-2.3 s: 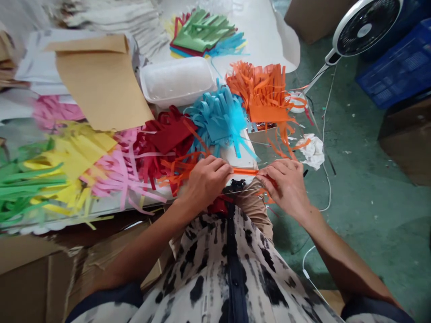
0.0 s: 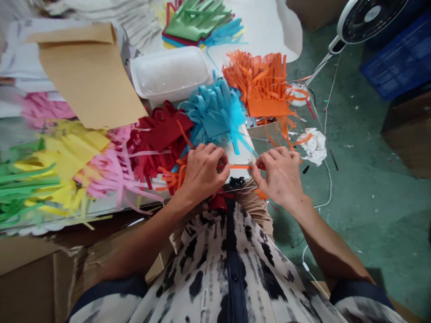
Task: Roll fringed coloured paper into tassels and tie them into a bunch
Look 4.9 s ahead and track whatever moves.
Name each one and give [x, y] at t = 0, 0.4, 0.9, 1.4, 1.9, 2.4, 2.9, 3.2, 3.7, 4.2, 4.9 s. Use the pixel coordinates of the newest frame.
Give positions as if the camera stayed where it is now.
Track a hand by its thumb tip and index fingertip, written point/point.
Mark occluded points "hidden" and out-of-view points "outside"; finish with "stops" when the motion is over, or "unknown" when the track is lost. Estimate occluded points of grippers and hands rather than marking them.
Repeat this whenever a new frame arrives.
orange fringed paper tassel: [240, 167] [247, 167] [225, 168] [240, 170] [229, 209] [232, 204] [180, 204] [173, 202] [165, 210] [158, 222] [148, 229]
left hand: [227, 163]/[225, 165] [228, 167]/[236, 169] [206, 177]/[215, 171] [235, 174]/[236, 173] [247, 199]/[241, 199] [243, 176]/[238, 174] [183, 173]/[184, 172] [176, 182]/[176, 164] [160, 180]/[171, 175] [155, 196]/[169, 185] [140, 197]/[152, 185]
right hand: [253, 166]/[258, 169] [266, 170]/[256, 161] [245, 170]/[245, 172] [246, 172]/[244, 172] [259, 180]/[250, 177] [242, 163]/[239, 174] [169, 82]/[173, 90] [179, 84]/[180, 84] [176, 83]/[179, 85] [178, 81]/[180, 83] [152, 83]/[156, 79]

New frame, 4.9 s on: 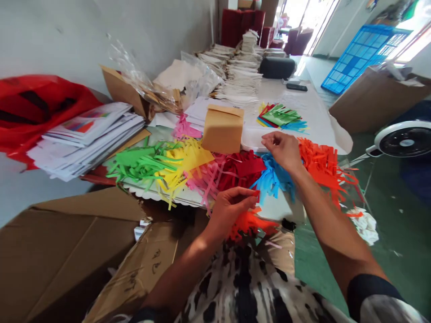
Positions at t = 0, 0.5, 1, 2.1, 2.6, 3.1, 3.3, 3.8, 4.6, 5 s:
orange fringed paper tassel: [249, 222] [268, 221] [270, 221] [295, 216] [396, 211] [419, 200] [417, 198] [407, 184] hidden hidden
orange fringed paper sheet: hidden hidden hidden hidden hidden hidden [340, 168] [361, 130] [384, 194] [372, 207]
left hand: [259, 198]/[256, 195] [275, 200]/[272, 200] [280, 205]/[274, 201] [292, 214]/[282, 227] [326, 216]/[318, 218] unknown
right hand: [264, 142]/[262, 139] [276, 194]/[277, 195] [280, 196]/[280, 200] [315, 203]/[307, 208] outside outside outside [419, 188]/[404, 177] [386, 211]/outside [392, 205]/[405, 200]

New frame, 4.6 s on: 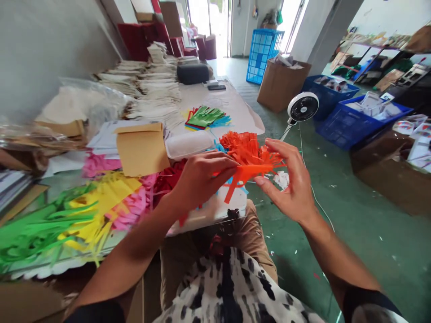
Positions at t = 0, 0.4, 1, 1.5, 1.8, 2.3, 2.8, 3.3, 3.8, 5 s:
orange fringed paper sheet: [251, 167] [237, 183] [238, 195] [228, 223] [237, 232] [224, 246] [222, 205] [229, 206] [232, 204] [228, 204]
left hand: [239, 170]/[242, 173] [228, 183]/[227, 185] [227, 199]/[231, 201] [200, 173]/[248, 184] [215, 190]/[240, 200] [222, 232]/[225, 232] [209, 202]/[209, 178] [229, 221]/[237, 211] [231, 224]/[232, 202] [234, 239]/[234, 210]
right hand: [254, 180]/[266, 144] [250, 175]/[254, 168] [254, 180]/[254, 177] [248, 210]/[248, 212] [257, 197]/[257, 198] [244, 257]/[244, 245] [239, 207]/[236, 200] [265, 197]/[254, 177] [244, 217]/[235, 214] [242, 220]/[233, 217]

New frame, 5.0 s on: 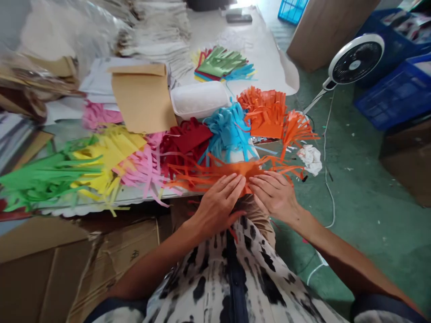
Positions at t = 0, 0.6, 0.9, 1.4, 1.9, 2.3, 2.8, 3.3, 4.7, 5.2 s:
left hand: [244, 210]/[247, 182] [226, 179]/[225, 181] [227, 174]/[222, 177] [228, 171]/[221, 172] [238, 192]/[245, 180] [236, 193]/[244, 179] [236, 193]/[243, 182] [238, 195]/[244, 184] [236, 189]/[239, 184] [230, 176]/[224, 180]
right hand: [254, 192]/[246, 188] [256, 174]/[255, 177] [252, 172]/[259, 179] [252, 172]/[258, 178] [252, 171]/[256, 176] [265, 183]/[258, 172] [265, 185]/[256, 182] [249, 194]/[243, 175] [259, 187]/[252, 184] [255, 176]/[262, 180]

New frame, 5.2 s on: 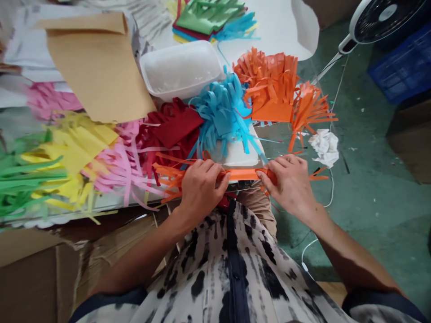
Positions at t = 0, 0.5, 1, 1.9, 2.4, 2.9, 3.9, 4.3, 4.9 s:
orange fringed paper sheet: [242, 174] [246, 173] [245, 176] [246, 181] [245, 180] [249, 180] [248, 180] [248, 178] [245, 178]
left hand: [227, 173]/[221, 178] [238, 183]/[248, 180] [229, 188]/[243, 183] [234, 185]/[233, 186] [231, 179]/[224, 183] [242, 186]/[250, 182] [245, 183]/[245, 183] [242, 181]/[239, 181] [231, 176]/[231, 179]
right hand: [258, 172]/[265, 176] [264, 186]/[244, 180] [259, 194]/[248, 178] [262, 183]/[263, 182] [262, 179]/[265, 181] [263, 187]/[252, 184] [260, 184]/[255, 182] [260, 179]/[259, 180] [261, 175]/[261, 176]

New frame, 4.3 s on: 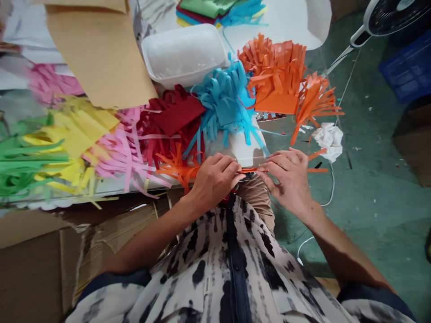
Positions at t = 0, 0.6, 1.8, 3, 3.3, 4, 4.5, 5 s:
orange fringed paper sheet: [248, 170] [245, 170] [251, 197] [171, 182] [160, 183] [164, 190] [175, 191] [183, 195]
left hand: [242, 172]/[239, 172] [231, 167]/[231, 170] [268, 197]/[255, 195] [162, 159]/[166, 162] [152, 158]/[159, 161] [174, 174]/[180, 174] [193, 177]/[196, 179] [198, 179]/[188, 160]
right hand: [260, 171]/[259, 172] [261, 167]/[262, 168] [280, 172]/[271, 173] [193, 60]/[195, 58] [191, 52]/[192, 55] [175, 166]/[176, 164] [184, 174]/[186, 173] [194, 181]/[196, 176]

